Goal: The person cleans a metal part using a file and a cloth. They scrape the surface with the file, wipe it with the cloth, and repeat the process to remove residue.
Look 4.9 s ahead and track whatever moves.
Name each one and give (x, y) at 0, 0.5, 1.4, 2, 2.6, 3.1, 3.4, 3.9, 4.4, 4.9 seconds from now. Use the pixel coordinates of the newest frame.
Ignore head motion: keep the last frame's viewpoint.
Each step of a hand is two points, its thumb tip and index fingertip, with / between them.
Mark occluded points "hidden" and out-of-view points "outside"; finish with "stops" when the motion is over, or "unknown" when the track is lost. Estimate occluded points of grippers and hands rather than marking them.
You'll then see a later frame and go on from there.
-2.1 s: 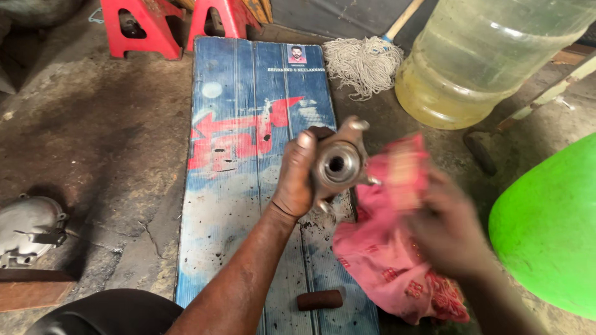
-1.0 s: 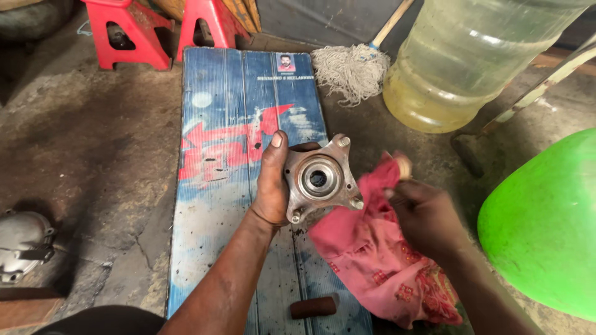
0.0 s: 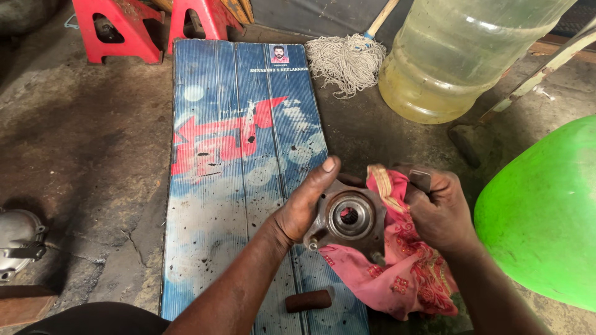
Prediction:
four-stud metal wheel hub: (349, 218) (338, 235) (295, 185) (288, 208) (290, 194) (300, 199) (325, 197) (336, 199) (340, 202) (330, 196)
pink patterned cloth: (391, 256) (399, 259) (400, 236) stops
flat metal file: (420, 181) (401, 175) (280, 276) (318, 221) (352, 172) (342, 179) (353, 184) (362, 189) stops
left hand: (327, 159)/(362, 188) (332, 180)/(361, 198) (295, 156)/(294, 178) (297, 187)/(286, 191) (281, 203)/(267, 184) (295, 193)/(290, 184) (317, 200)/(317, 184) (324, 196)/(329, 188) (330, 194)/(339, 190) (311, 184)/(333, 189)
right hand: (404, 189)/(387, 182) (388, 191)/(386, 168) (275, 330)/(257, 312) (274, 325)/(251, 308) (346, 175)/(345, 159) (341, 183)/(337, 189) (350, 188)/(346, 187) (349, 190)/(351, 186) (357, 184)/(355, 180) (353, 186)/(355, 187)

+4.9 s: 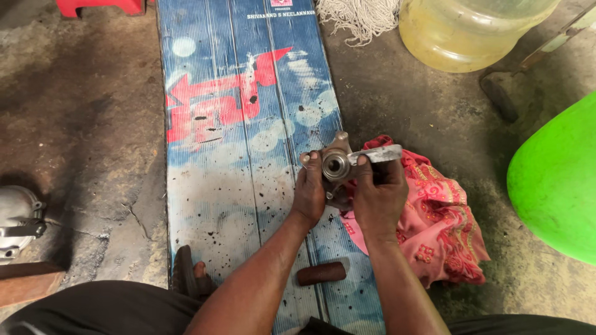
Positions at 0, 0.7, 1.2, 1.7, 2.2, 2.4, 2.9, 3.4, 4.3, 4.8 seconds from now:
flat metal file: (375, 154) (362, 155) (355, 158) (367, 158) (358, 160) (368, 158) (358, 160) (368, 157) (369, 160) (365, 164)
left hand: (312, 155)/(339, 159) (321, 156)/(346, 153) (320, 156)/(346, 150) (329, 157)/(349, 157) stops
right hand: (363, 157)/(364, 157) (350, 159)/(356, 162) (344, 161)/(347, 161) (352, 160)/(358, 153) (346, 162)/(351, 156) (352, 160)/(356, 155) (348, 160)/(352, 151) (352, 160)/(355, 152) (351, 160)/(352, 161) (350, 161)/(350, 161)

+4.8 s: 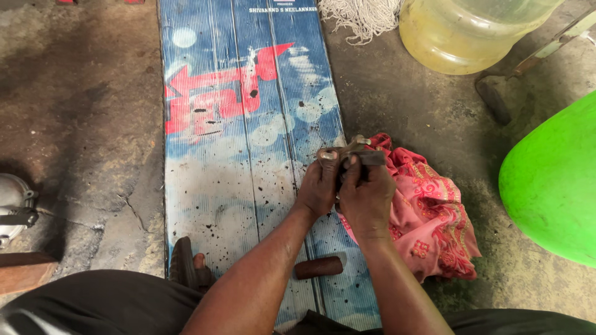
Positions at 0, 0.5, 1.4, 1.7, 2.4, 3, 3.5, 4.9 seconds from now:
four-stud metal wheel hub: (343, 163) (341, 162) (342, 165) (339, 166) (339, 165) (329, 159) (309, 181) (319, 201)
flat metal file: (367, 159) (360, 159) (368, 153) (368, 152) (362, 154) (422, 194) hidden (345, 184)
left hand: (333, 150)/(351, 153) (333, 150)/(353, 153) (329, 141)/(348, 156) (328, 141)/(353, 150) (333, 143)/(352, 154) (318, 132)/(328, 138) (264, 154)/(316, 153) (300, 171)/(319, 172)
right hand: (352, 156)/(352, 156) (351, 156)/(351, 153) (352, 154)/(351, 150) (349, 154)/(348, 153) (349, 154)/(347, 155) (366, 182)/(373, 183) (351, 166)/(327, 160) (336, 206)/(334, 181)

